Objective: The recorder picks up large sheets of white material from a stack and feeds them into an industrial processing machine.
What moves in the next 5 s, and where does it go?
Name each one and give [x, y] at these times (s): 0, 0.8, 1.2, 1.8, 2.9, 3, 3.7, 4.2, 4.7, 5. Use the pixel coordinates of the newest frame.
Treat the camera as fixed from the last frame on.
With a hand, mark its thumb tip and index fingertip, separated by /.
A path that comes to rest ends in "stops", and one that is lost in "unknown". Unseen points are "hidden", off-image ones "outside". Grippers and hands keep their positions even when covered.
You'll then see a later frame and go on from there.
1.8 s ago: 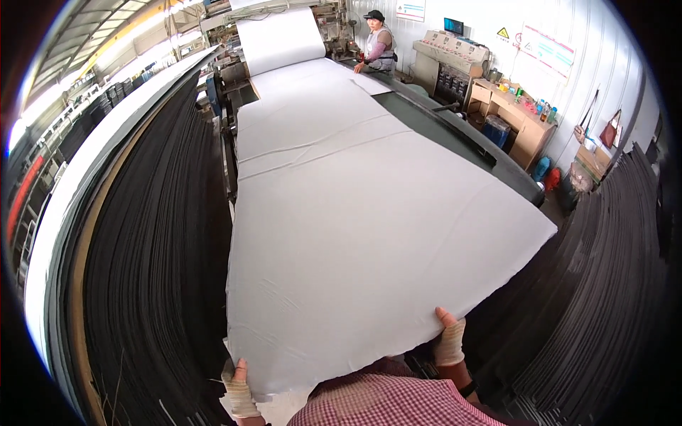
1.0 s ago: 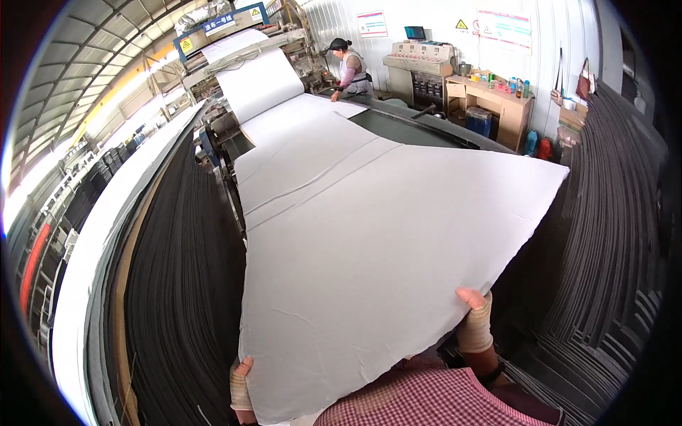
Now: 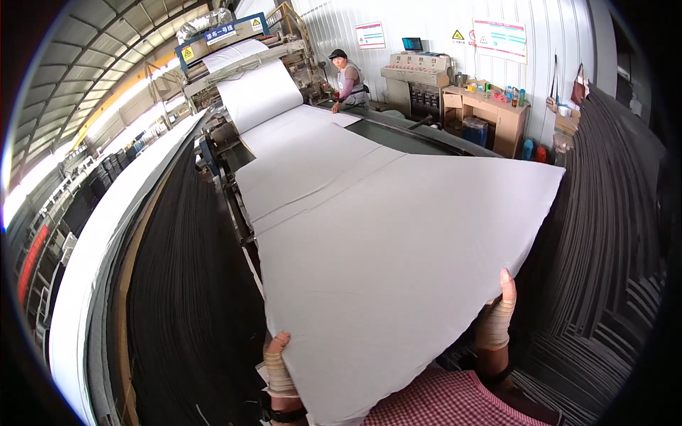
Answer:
large white creased sheet: [352, 208] [397, 201] [407, 207] [369, 199] [372, 198] [372, 199] [378, 186] [381, 186] [383, 172] [378, 166]
left hand: [285, 335]/[292, 319] [364, 320]/[356, 302] [358, 310]/[352, 295] [363, 309]/[351, 294] [367, 281]/[366, 275] [367, 281]/[367, 274] [371, 268]/[369, 264] [377, 264]/[376, 259] [371, 254]/[369, 251] [379, 254]/[375, 256]
right hand: [511, 275]/[494, 258] [474, 303]/[461, 291] [456, 299]/[449, 292] [467, 295]/[464, 277] [525, 313]/[535, 295] [524, 316]/[534, 298] [528, 280]/[515, 275] [535, 281]/[520, 278] [523, 271]/[513, 262] [512, 267]/[503, 261]

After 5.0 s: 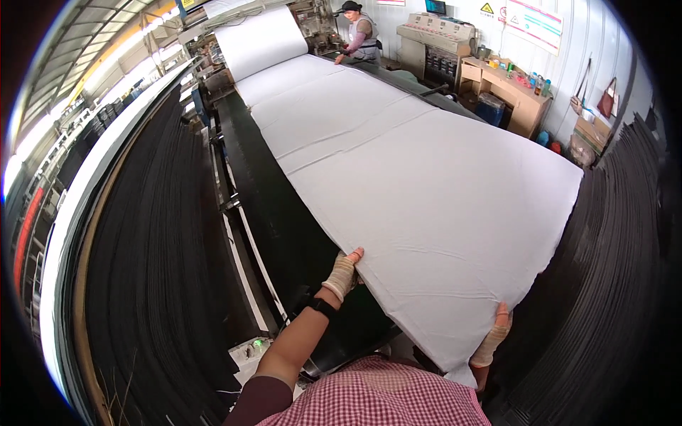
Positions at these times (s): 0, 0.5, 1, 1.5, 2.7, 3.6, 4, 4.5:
large white creased sheet: [373, 149] [355, 145] [282, 223] stops
large white sheet with brown paper edge: [91, 160] [91, 160] [91, 160] [91, 160] [76, 217] [131, 183] [165, 139] [146, 158]
left hand: [362, 247]/[359, 245] [331, 321]/[326, 313] [272, 380]/[265, 372] outside outside outside/[250, 416] unknown
right hand: [505, 307]/[498, 293] [467, 312]/[466, 317] [339, 273]/[338, 262] unknown

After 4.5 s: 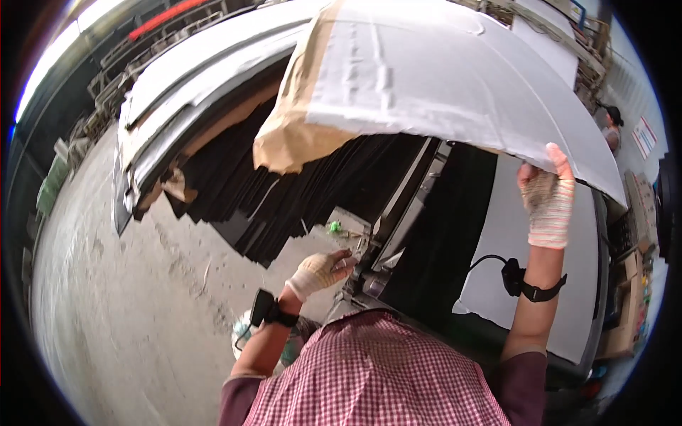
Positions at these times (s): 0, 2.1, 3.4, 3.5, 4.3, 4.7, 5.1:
large white sheet with brown paper edge: [469, 48] hidden [378, 215] stops
left hand: [350, 272]/[350, 252] [464, 347]/[463, 346] [384, 348]/[387, 326] [381, 343]/[383, 322] [302, 327]/[296, 320] [225, 331]/[212, 316] [132, 298]/[106, 229]

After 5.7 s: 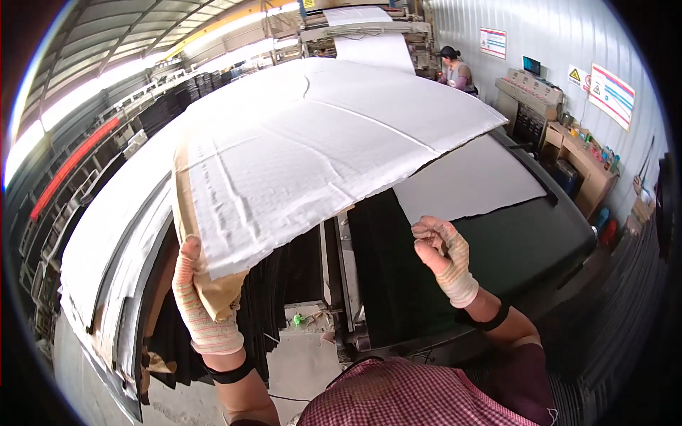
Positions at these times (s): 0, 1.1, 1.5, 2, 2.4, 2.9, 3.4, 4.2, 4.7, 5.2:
large white sheet with brown paper edge: [309, 106] [338, 123] [346, 114] [341, 114] [347, 114] [346, 114] [342, 120] [342, 124] [346, 125] [347, 135]
left hand: [190, 240]/[210, 232] [317, 227]/[306, 223] [310, 238]/[303, 229] [307, 241]/[285, 243] [303, 251]/[292, 246] [301, 255]/[295, 245] [299, 264]/[292, 252] [298, 268]/[290, 257] [301, 269]/[296, 261] [319, 300]/[301, 288]
right hand: [419, 248]/[424, 221] [459, 155]/[454, 160] [436, 170]/[430, 174] [420, 195]/[414, 202] [416, 194]/[408, 206] [410, 199]/[401, 208] [400, 209]/[396, 217] [401, 211]/[394, 219] [400, 214]/[394, 221] [419, 225]/[412, 228]

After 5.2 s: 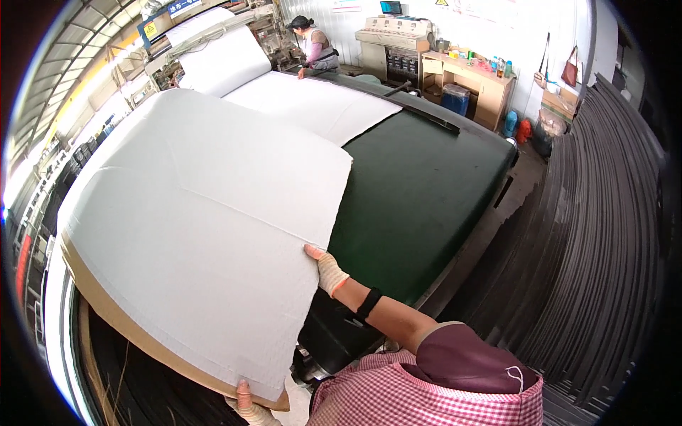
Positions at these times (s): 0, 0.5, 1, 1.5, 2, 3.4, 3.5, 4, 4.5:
large white sheet with brown paper edge: [186, 186] [199, 199] [208, 207] [215, 201] [205, 208] [210, 216] [209, 216] [214, 216] [222, 215]
left hand: [243, 383]/[225, 372] [251, 407]/[248, 402] [239, 407]/[229, 397] [240, 403]/[218, 391] [244, 401]/[227, 387] [257, 396]/[240, 382] [257, 396]/[241, 382] [260, 395]/[243, 380] [267, 393]/[248, 381]
right hand: [305, 245]/[301, 246] [330, 278]/[324, 276] [335, 286]/[328, 283] [341, 280]/[334, 281] [338, 313]/[325, 310] [329, 340]/[319, 336] [329, 340]/[318, 335] [331, 340]/[318, 331] [335, 338]/[324, 331]

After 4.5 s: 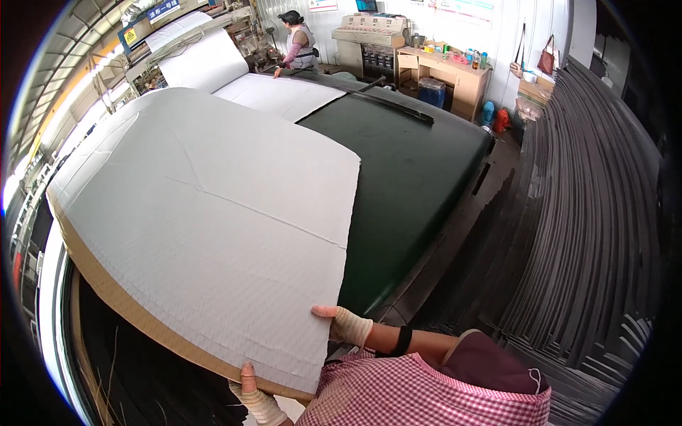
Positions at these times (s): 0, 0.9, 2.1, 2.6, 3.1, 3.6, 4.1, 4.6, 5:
large white sheet with brown paper edge: [205, 192] [205, 190] [212, 192] [216, 192] [217, 192] [221, 193] [222, 187] [225, 194] [224, 194]
left hand: [249, 365]/[232, 358] [256, 364]/[237, 354] [268, 367]/[248, 355] [271, 366]/[252, 357] unknown
right hand: [313, 306]/[305, 306] [319, 304]/[308, 301] [331, 304]/[317, 302] [334, 303]/[324, 302] [338, 304]/[326, 301] [342, 304]/[330, 302] [345, 299]/[332, 299] stops

